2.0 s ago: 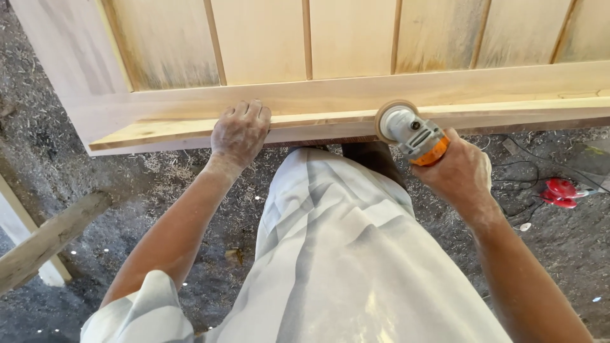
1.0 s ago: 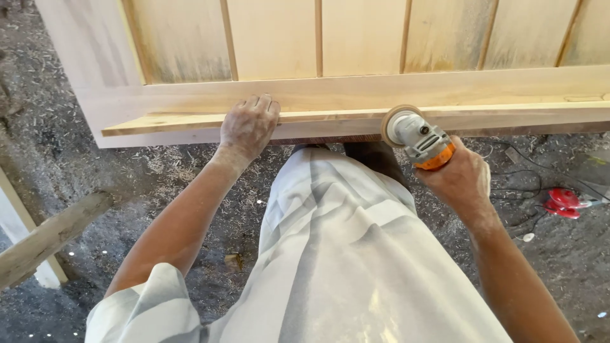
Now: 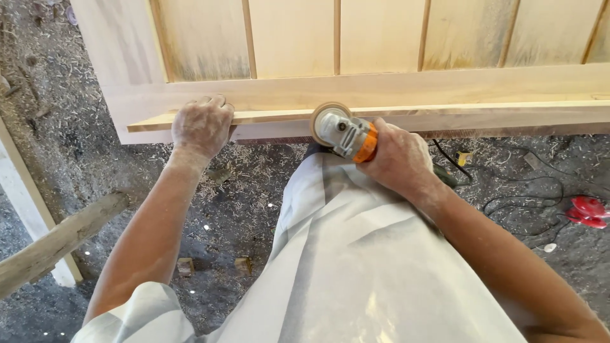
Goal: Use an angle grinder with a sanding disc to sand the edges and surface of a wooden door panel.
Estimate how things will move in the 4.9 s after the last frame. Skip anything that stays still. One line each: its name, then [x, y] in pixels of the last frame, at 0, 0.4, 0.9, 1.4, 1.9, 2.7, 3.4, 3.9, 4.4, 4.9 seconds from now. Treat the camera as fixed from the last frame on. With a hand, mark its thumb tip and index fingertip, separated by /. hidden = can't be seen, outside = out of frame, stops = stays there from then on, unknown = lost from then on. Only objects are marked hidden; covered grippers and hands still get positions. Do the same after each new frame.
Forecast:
orange and silver angle grinder: [350, 136] [408, 138] [477, 138] [394, 133] [444, 130] [408, 129] [427, 128] [424, 127] [472, 132] [430, 134]
long curved wooden board: [381, 111] [364, 112] [372, 110] [348, 114] [373, 111] [358, 112] [368, 112] stops
left hand: [228, 113]/[217, 117] [226, 113]/[213, 119] [224, 113]/[211, 117] [222, 117]/[210, 119] [218, 116]/[211, 115] [219, 120]/[210, 116] [220, 115]/[210, 116] [220, 118]/[207, 117] [218, 120]/[207, 117] [215, 120]/[205, 117]
right hand: [359, 159]/[374, 138] [407, 165]/[428, 144] [469, 167]/[496, 146] [398, 158]/[415, 137] [444, 158]/[466, 138] [409, 156]/[427, 131] [424, 154]/[443, 125] [423, 152]/[445, 132] [462, 154]/[490, 140] [426, 156]/[450, 137]

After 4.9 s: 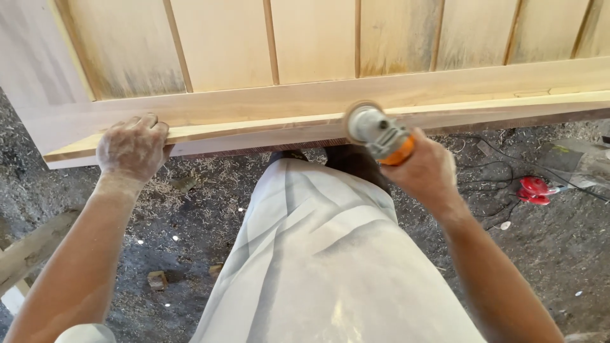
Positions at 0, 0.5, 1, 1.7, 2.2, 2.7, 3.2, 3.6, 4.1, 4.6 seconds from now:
orange and silver angle grinder: [385, 138] [409, 134] [478, 177] [445, 209] [404, 141] [421, 139] [421, 135] [431, 134] [429, 132] [406, 133]
long curved wooden board: [329, 118] [328, 116] [339, 113] [359, 105] [354, 113] [356, 114] [348, 118] [345, 118] stops
left hand: [167, 138]/[155, 135] [170, 137]/[157, 135] [241, 120]/[230, 114] [252, 135]/[224, 112] [263, 132]/[241, 121] [250, 125]/[238, 125] [242, 123]/[234, 127] stops
right hand: [383, 161]/[404, 140] [402, 159]/[424, 142] [450, 192]/[470, 178] [420, 226]/[435, 218] [394, 167]/[415, 147] [412, 164]/[433, 148] [412, 162]/[434, 144] [419, 159]/[443, 143] [417, 162]/[440, 144] [399, 160]/[419, 145]

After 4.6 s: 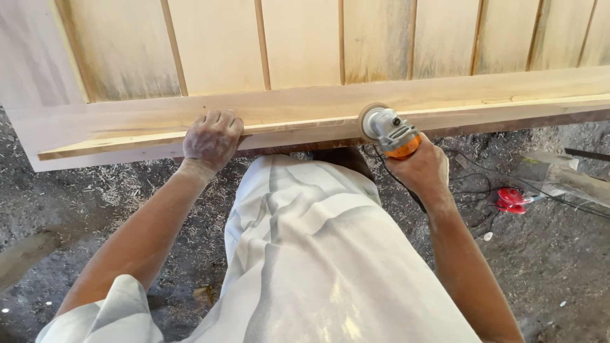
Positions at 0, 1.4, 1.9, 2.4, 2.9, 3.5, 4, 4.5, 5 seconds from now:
orange and silver angle grinder: [395, 134] [417, 126] [429, 127] [310, 136] [416, 127] [310, 131] [416, 128] [484, 193] [429, 212]
long curved wooden board: [335, 121] [350, 114] [342, 113] [340, 111] [327, 116] [332, 112] stops
left hand: [237, 127]/[232, 130] [253, 127]/[236, 126] [253, 129]/[232, 121] [239, 123]/[233, 124] [236, 123]/[231, 125] [231, 120]/[228, 122] [231, 122]/[226, 123] [238, 131]/[215, 117] [228, 152]/[200, 123]
right hand: [389, 159]/[407, 145] [407, 151]/[428, 137] [414, 150]/[438, 137] [315, 160]/[333, 142] [404, 153]/[432, 135] [314, 159]/[330, 138] [406, 152]/[430, 137] [457, 201]/[476, 186] [407, 224]/[421, 215]

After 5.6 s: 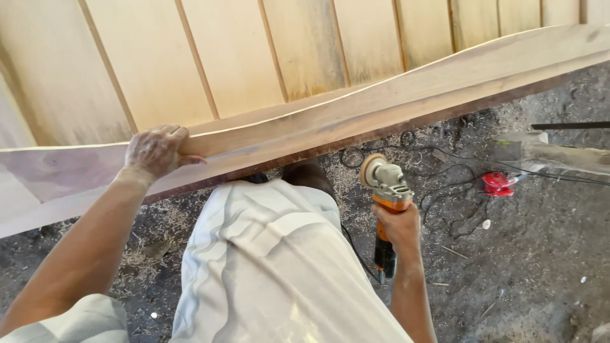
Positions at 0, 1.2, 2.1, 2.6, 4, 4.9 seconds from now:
orange and silver angle grinder: [391, 192] [275, 140] [342, 131] [314, 133] [303, 138] [341, 133]
long curved wooden board: [319, 116] [290, 121] [281, 132] [273, 131] [266, 132] [271, 129]
left hand: [208, 162]/[181, 141] [191, 145]/[188, 146] [195, 145]/[188, 153] [192, 147]/[188, 149] [194, 149]/[192, 151] [194, 149]/[194, 149]
right hand: [375, 208]/[387, 202] [281, 163]/[296, 145] [340, 156]/[358, 136] [312, 155]/[327, 139] [300, 161]/[315, 143] [333, 158]/[351, 141]

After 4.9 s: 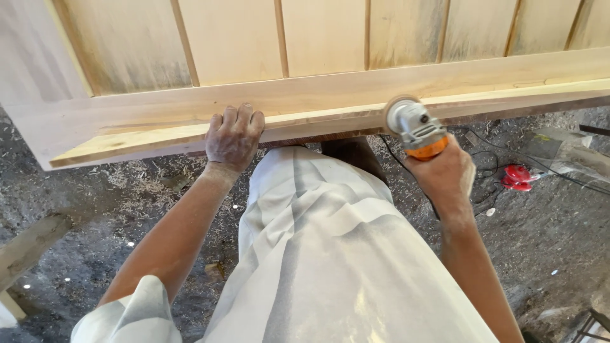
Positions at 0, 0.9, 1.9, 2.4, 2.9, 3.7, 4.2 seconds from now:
orange and silver angle grinder: [420, 132] [397, 130] [373, 138] [417, 139] [361, 135] [421, 124] [484, 180]
long curved wooden board: [341, 113] [339, 113] [328, 116] [337, 114] [317, 117] [338, 110] [348, 111]
left hand: [251, 122]/[251, 122] [251, 122]/[250, 122] [250, 120]/[245, 124] [249, 121]/[245, 121] [249, 121]/[245, 123] [250, 121]/[244, 123] [293, 124]/[282, 115]
right hand: [405, 159]/[430, 144] [389, 157]/[413, 138] [368, 161]/[388, 146] [406, 162]/[429, 149] [359, 162]/[378, 143] [411, 150]/[436, 135] [455, 193]/[470, 180]

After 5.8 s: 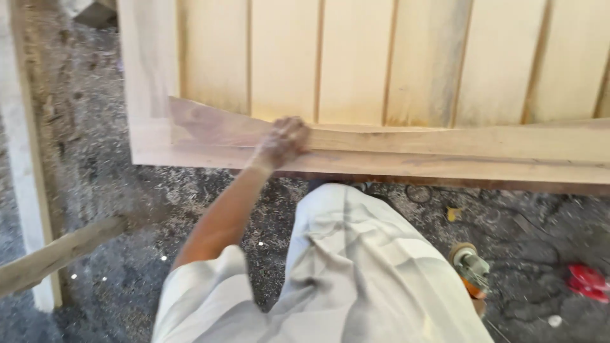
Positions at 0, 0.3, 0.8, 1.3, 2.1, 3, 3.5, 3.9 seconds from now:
orange and silver angle grinder: [472, 272] [467, 286] [460, 294] [460, 285] [485, 262] [380, 206] [283, 154] [186, 149]
long curved wooden board: [381, 140] [390, 147] [404, 142] [416, 146] [455, 150] [390, 131] [333, 134] [315, 134]
left hand: [313, 154]/[309, 128] [318, 156]/[310, 133] [436, 221]/[451, 204] [361, 155]/[363, 133] [346, 153]/[347, 145] [245, 134]/[236, 132] [206, 136]/[195, 131] [208, 139]/[195, 128]
right hand: [436, 326]/[447, 324] [436, 305]/[446, 305] [426, 317]/[436, 320] [448, 282]/[460, 286] [470, 260]/[477, 262] unknown

